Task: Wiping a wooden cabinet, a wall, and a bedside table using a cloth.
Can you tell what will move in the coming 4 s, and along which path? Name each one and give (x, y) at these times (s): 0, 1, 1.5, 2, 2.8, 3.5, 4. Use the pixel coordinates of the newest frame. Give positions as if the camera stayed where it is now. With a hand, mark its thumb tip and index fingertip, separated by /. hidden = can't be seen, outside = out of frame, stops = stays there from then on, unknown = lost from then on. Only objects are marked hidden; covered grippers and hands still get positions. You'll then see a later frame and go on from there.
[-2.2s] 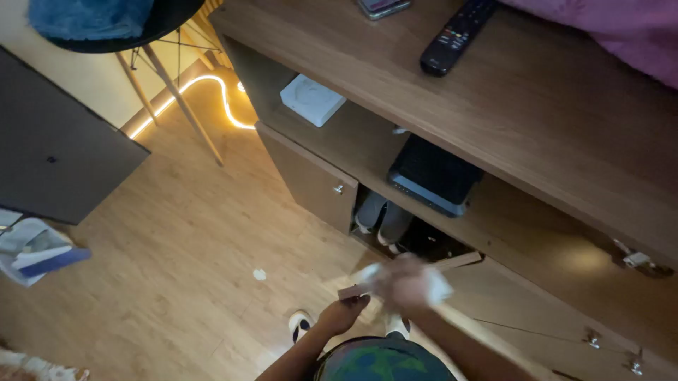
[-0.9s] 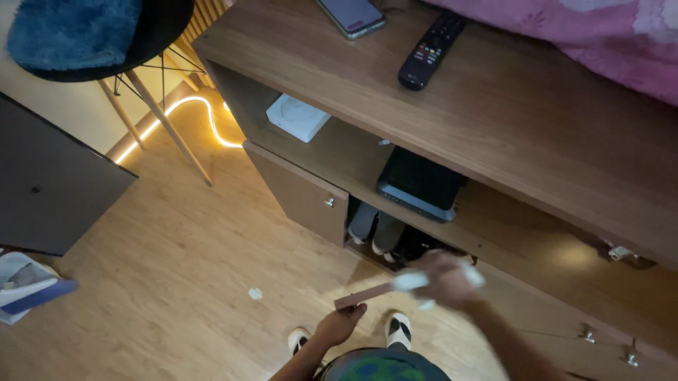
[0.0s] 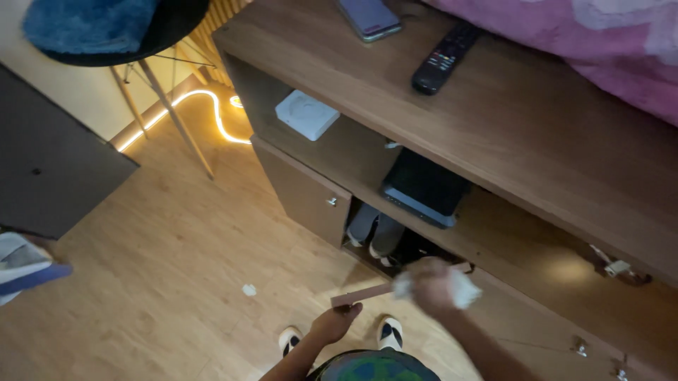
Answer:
white cloth: (445, 286) (418, 283) (433, 286) (444, 280) (450, 283) (439, 279) (448, 278)
right hand: (414, 284)/(410, 280) (396, 285)/(391, 267) (408, 293)/(401, 270) (431, 284)/(420, 262) (421, 288)/(415, 266) (414, 283)/(405, 264) (434, 282)/(423, 259)

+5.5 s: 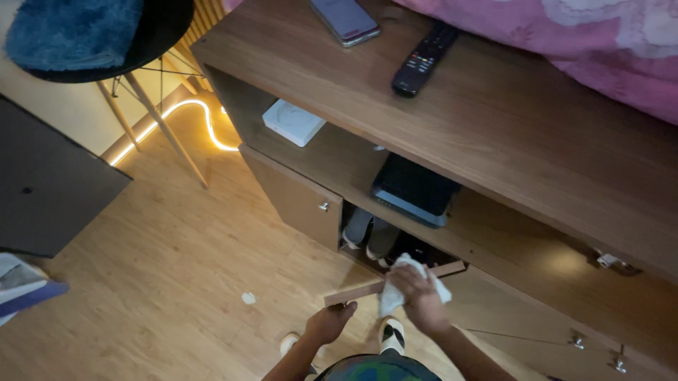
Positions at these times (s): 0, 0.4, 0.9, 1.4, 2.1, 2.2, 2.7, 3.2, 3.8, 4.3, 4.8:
white cloth: (406, 285) (408, 285) (432, 281) (412, 287) (442, 281) (443, 282) (403, 294) (431, 288) (404, 293) (425, 290) (432, 284)
right hand: (398, 293)/(390, 276) (404, 295)/(394, 273) (426, 293)/(417, 265) (415, 296)/(392, 271) (439, 283)/(422, 263) (439, 288)/(428, 267) (392, 298)/(372, 279) (407, 291)/(395, 272) (393, 299)/(383, 281) (401, 289)/(393, 270) (429, 295)/(418, 274)

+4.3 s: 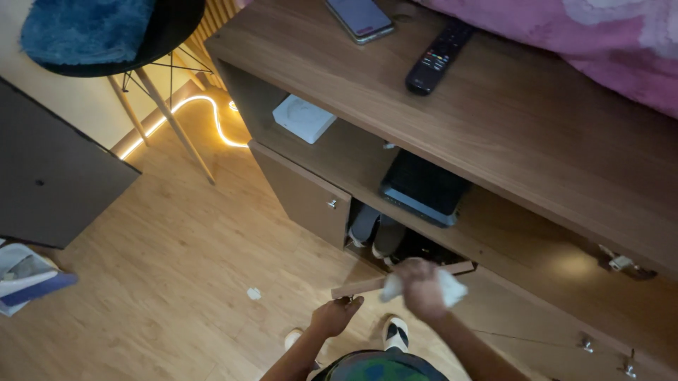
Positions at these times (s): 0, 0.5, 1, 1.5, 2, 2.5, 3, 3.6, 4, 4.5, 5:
white cloth: (430, 287) (438, 282) (465, 303) (484, 317) (435, 339) outside (604, 306) (604, 321) (617, 318) outside (470, 326)
wooden cabinet door with metal knob: (396, 282) (396, 281) (394, 257) (405, 254) stops
wooden cabinet door with metal knob: (506, 309) (506, 309) (506, 309) (506, 309) (506, 309) (506, 309) (506, 309) (524, 321) (477, 329) (466, 331) (478, 354)
left hand: (359, 303)/(350, 304) (357, 295)/(345, 301) (350, 234)/(346, 237) (345, 286)/(342, 287) (327, 357)/(327, 354) outside (482, 324)/(471, 318) (569, 354)/(551, 348) outside outside outside
right hand: (406, 286)/(399, 267) (435, 293)/(424, 271) (472, 313)/(465, 288) (488, 328)/(483, 299) (447, 349)/(436, 328) outside/(482, 374) (612, 319)/(613, 283) (609, 331)/(607, 295) (618, 326)/(618, 295) outside/(532, 373) (472, 331)/(467, 304)

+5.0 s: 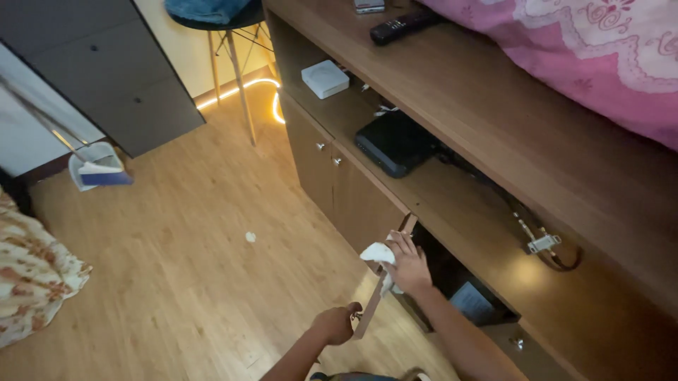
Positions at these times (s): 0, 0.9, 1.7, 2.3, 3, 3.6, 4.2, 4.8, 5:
white cloth: (381, 260) (384, 241) (383, 234) (370, 289) (344, 292) (353, 279) (371, 268) (376, 277) (368, 282)
wooden cabinet door with metal knob: (380, 284) (370, 279) (369, 273) (374, 265) (373, 265) (377, 263) (378, 268) (389, 270) (387, 265)
left hand: (349, 330)/(357, 310) (358, 325)/(354, 307) (350, 314)/(348, 302) (344, 310)/(345, 301) (342, 310)/(343, 301) (346, 312)/(349, 298) (346, 311)/(340, 301) (354, 298)/(356, 302) (354, 293)/(353, 296)
right hand: (381, 263)/(385, 244) (388, 247)/(397, 223) (384, 243)/(396, 221) (365, 307)/(373, 280) (357, 293)/(352, 272) (365, 277)/(369, 277) (384, 269)/(385, 252) (388, 277)/(384, 266) (378, 292)/(375, 265)

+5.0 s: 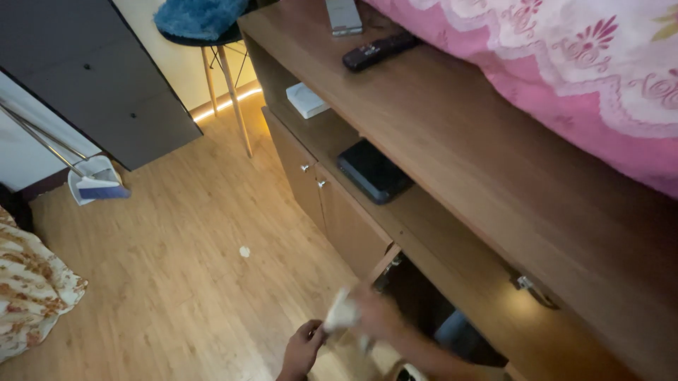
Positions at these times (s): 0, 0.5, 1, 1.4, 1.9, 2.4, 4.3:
white cloth: (343, 313) (326, 334) (318, 356) (363, 287) (362, 343) (375, 323) (378, 276)
left hand: (323, 329)/(325, 330) (319, 333)/(324, 323) (328, 342)/(334, 329) (327, 337)/(330, 339) (322, 328)/(326, 330) (342, 317)/(341, 322) (334, 306)/(329, 314)
right hand: (353, 324)/(352, 295) (342, 336)/(335, 316) (330, 340)/(329, 335) (371, 283)/(375, 281) (378, 340)/(357, 327) (387, 306)/(382, 308) (393, 281)/(379, 264)

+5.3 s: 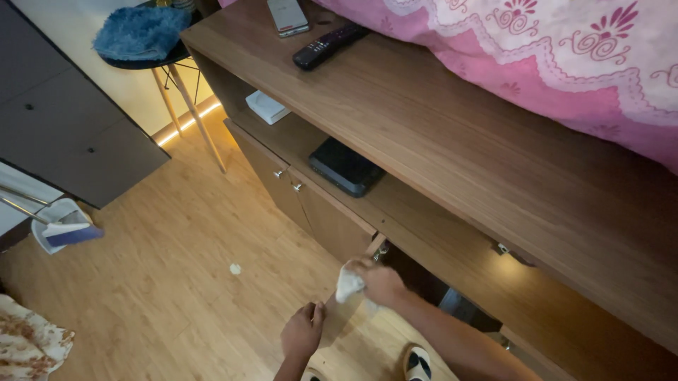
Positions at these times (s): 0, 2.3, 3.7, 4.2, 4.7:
white cloth: (352, 284) (369, 263) (332, 309) (337, 304) (353, 285)
wooden cabinet door with metal knob: (345, 298) (346, 288) (350, 277) (351, 282) (348, 292)
left hand: (319, 306)/(318, 319) (320, 301)/(315, 312) (318, 298)/(316, 302) stops
right hand: (366, 284)/(347, 265) (384, 270)/(372, 247) (349, 306)/(329, 284) (360, 299)/(340, 274) (369, 286)/(362, 267)

